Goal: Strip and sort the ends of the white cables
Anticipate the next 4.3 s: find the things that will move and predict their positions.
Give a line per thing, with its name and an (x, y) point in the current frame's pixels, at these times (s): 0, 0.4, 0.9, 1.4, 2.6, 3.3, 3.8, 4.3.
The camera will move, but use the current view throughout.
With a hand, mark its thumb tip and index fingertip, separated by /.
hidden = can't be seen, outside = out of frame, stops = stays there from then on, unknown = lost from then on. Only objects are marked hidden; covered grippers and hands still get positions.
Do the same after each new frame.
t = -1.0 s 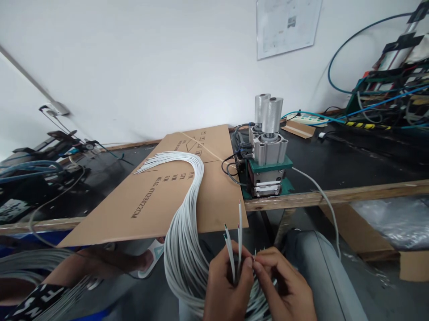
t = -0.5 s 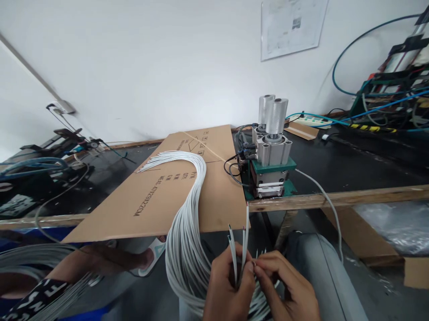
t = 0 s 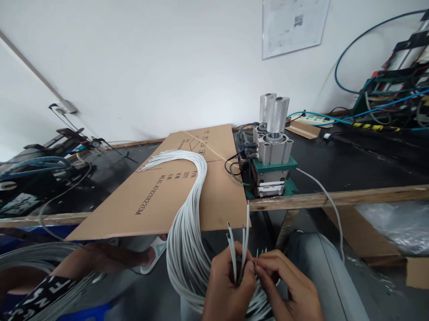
right hand: (259, 270)/(252, 274) (260, 272)/(252, 273) (258, 267)/(252, 278) (256, 268)/(255, 286) (256, 272)/(252, 287) (254, 276)/(252, 289) (255, 270)/(251, 283) (253, 269)/(249, 280)

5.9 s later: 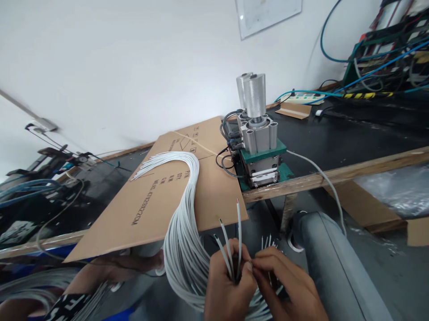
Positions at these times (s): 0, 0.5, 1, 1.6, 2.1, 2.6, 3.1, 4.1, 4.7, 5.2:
left hand: (249, 267)/(246, 268) (249, 265)/(244, 267) (248, 269)/(245, 274) (245, 267)/(246, 274) (245, 271)/(244, 276) (242, 271)/(245, 274) (252, 254)/(247, 269) (255, 250)/(247, 265) (253, 250)/(247, 266) (248, 256)/(246, 275)
right hand: (257, 271)/(252, 276) (257, 271)/(250, 275) (258, 274)/(248, 276) (259, 275)/(250, 276) (258, 278)/(250, 282) (260, 277)/(251, 283) (257, 264)/(255, 278) (255, 262)/(252, 276) (256, 263)/(251, 274) (258, 258)/(254, 261)

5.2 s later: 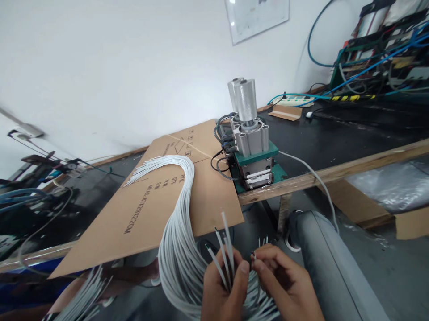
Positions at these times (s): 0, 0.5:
bunch of white cables: (228, 267) (259, 246)
left hand: (244, 261)/(243, 280) (251, 253)/(255, 236)
right hand: (255, 262)/(251, 265) (269, 201)/(269, 210)

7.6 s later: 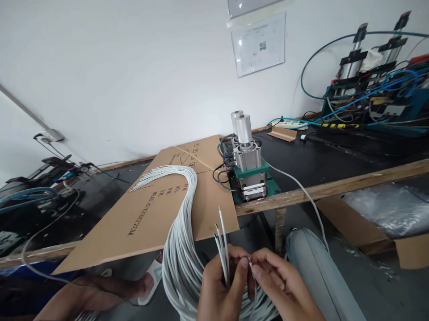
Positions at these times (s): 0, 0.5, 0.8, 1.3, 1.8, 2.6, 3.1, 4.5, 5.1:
bunch of white cables: (225, 260) (228, 264) (227, 266) (210, 256) (216, 262) (218, 264) (219, 264) (219, 263) (223, 259)
left hand: (254, 255)/(252, 268) (260, 262)/(252, 278) (255, 261)/(248, 277) (230, 252)/(225, 261) (234, 252)/(230, 265) (246, 257)/(237, 266) (245, 255)/(237, 266) (238, 256)/(232, 267) (248, 255)/(238, 266)
right hand: (253, 262)/(250, 279) (256, 270)/(255, 293) (253, 273)/(247, 287) (235, 258)/(231, 273) (240, 264)/(236, 279) (246, 265)/(243, 279) (245, 266)/(241, 283) (242, 270)/(236, 281) (249, 266)/(243, 281)

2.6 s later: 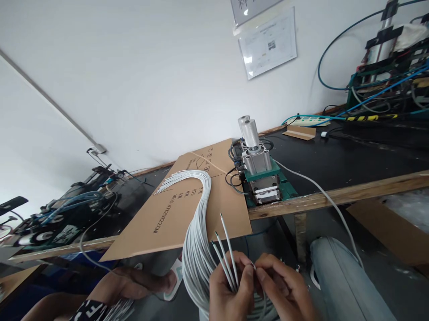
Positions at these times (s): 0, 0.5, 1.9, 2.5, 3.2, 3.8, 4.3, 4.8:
bunch of white cables: (230, 265) (230, 265) (231, 264) (234, 260) (236, 262) (234, 257) stops

